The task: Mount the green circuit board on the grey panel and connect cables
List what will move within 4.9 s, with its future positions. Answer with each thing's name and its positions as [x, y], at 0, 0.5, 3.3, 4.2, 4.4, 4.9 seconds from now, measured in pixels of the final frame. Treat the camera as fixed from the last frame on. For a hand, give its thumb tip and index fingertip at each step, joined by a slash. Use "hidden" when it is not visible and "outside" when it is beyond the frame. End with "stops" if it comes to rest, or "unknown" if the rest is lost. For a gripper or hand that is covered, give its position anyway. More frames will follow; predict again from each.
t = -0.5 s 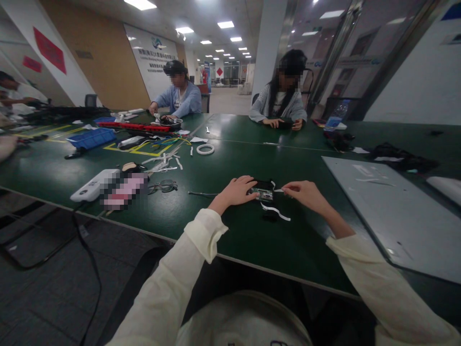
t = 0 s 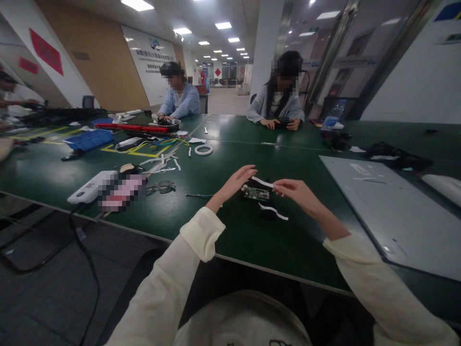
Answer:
white tape strip: hidden hidden hidden hidden [278, 172] [252, 194]
left hand: [252, 173]/[258, 168] [256, 183]/[256, 184] [276, 193]/[269, 187] [276, 193]/[269, 186] [276, 193]/[270, 186] [270, 199]/[269, 183]

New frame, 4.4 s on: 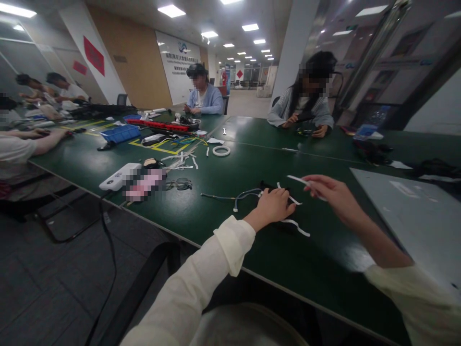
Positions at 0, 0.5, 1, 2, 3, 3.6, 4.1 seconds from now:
green circuit board in black frame: [277, 197] [277, 197] [277, 197] [276, 201] [276, 188] [273, 182] [268, 173]
grey panel: [418, 213] [418, 213] [418, 213] outside [435, 240] [387, 219] [359, 225]
white tape strip: [290, 196] [290, 196] [290, 196] [290, 196] [294, 180] [289, 173] [278, 159]
white tape strip: [297, 226] [297, 226] [297, 226] [297, 226] [297, 211] [293, 205] [293, 190]
white tape strip: [303, 182] [270, 202] [277, 203] [258, 195] [252, 187] [248, 183] [242, 179]
left hand: [297, 204]/[291, 195] [290, 210]/[290, 193] [299, 204]/[293, 192] [278, 214]/[277, 184] [274, 202]/[274, 172] [270, 196]/[270, 168] [264, 184]/[260, 158]
right hand: [309, 181]/[304, 179] [279, 201]/[279, 191] [366, 193]/[382, 187] [357, 200]/[361, 192] [337, 197]/[331, 189] [306, 201]/[297, 194] [281, 223]/[270, 219]

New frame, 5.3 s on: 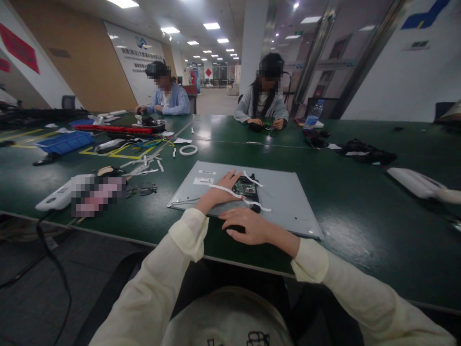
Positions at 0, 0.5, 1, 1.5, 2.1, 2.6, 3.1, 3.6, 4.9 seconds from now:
white tape strip: [225, 189] [228, 191] [226, 190] [226, 190] [225, 190] [233, 180] [239, 180] stops
left hand: [244, 199]/[243, 173] [243, 198]/[242, 182] [243, 196]/[243, 181] [243, 196]/[242, 182] [244, 194]/[243, 182] [245, 175]/[247, 172] [246, 177]/[249, 171] [245, 178]/[248, 168] [248, 180]/[249, 176]
right hand: [228, 233]/[222, 232] [229, 232]/[223, 233] [230, 235]/[226, 238] [230, 233]/[224, 235] [268, 183]/[260, 178] [265, 186]/[261, 185] [264, 187]/[259, 184] [266, 178]/[263, 178] [261, 191]/[258, 191]

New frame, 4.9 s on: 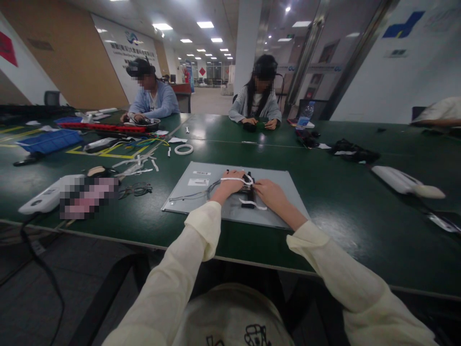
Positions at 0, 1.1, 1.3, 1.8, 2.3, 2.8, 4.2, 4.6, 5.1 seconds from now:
white tape strip: [254, 204] [254, 204] [254, 204] [253, 196] [258, 195] [254, 195] [254, 197] stops
white tape strip: [235, 179] [233, 176] [234, 177] [231, 176] [229, 187] [229, 190] [231, 194] [229, 193] [227, 193]
left hand: [244, 179]/[244, 175] [244, 178]/[245, 174] [244, 178]/[245, 174] [243, 173]/[247, 168] [249, 191]/[244, 197] [247, 194]/[243, 198] [244, 197]/[237, 197] [239, 196]/[237, 195] [239, 196]/[236, 197]
right hand: [256, 189]/[253, 190] [255, 195]/[256, 201] [255, 204]/[256, 206] [257, 200]/[256, 201] [258, 195]/[256, 198] [258, 196]/[260, 201] [263, 194]/[264, 192] [249, 204]/[241, 191] [246, 200]/[243, 199]

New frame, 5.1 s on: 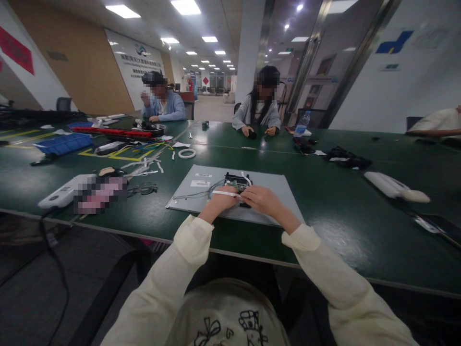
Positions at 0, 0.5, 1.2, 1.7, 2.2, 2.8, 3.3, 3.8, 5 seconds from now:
white tape strip: [226, 193] [227, 193] [246, 189] [234, 182] [236, 183] [234, 188] [218, 182] stops
left hand: [237, 197]/[235, 197] [235, 196]/[234, 198] [246, 186]/[239, 195] [232, 174]/[230, 186] [238, 177]/[234, 191] [232, 177]/[225, 186] [221, 175]/[213, 180] [218, 173]/[212, 178] [217, 173]/[214, 179]
right hand: [244, 199]/[241, 199] [250, 190]/[247, 190] [255, 187]/[253, 186] [244, 198]/[243, 190] [241, 197]/[247, 200] [238, 203]/[245, 203] [221, 195]/[221, 196] [221, 195]/[219, 196] [217, 193]/[211, 191]

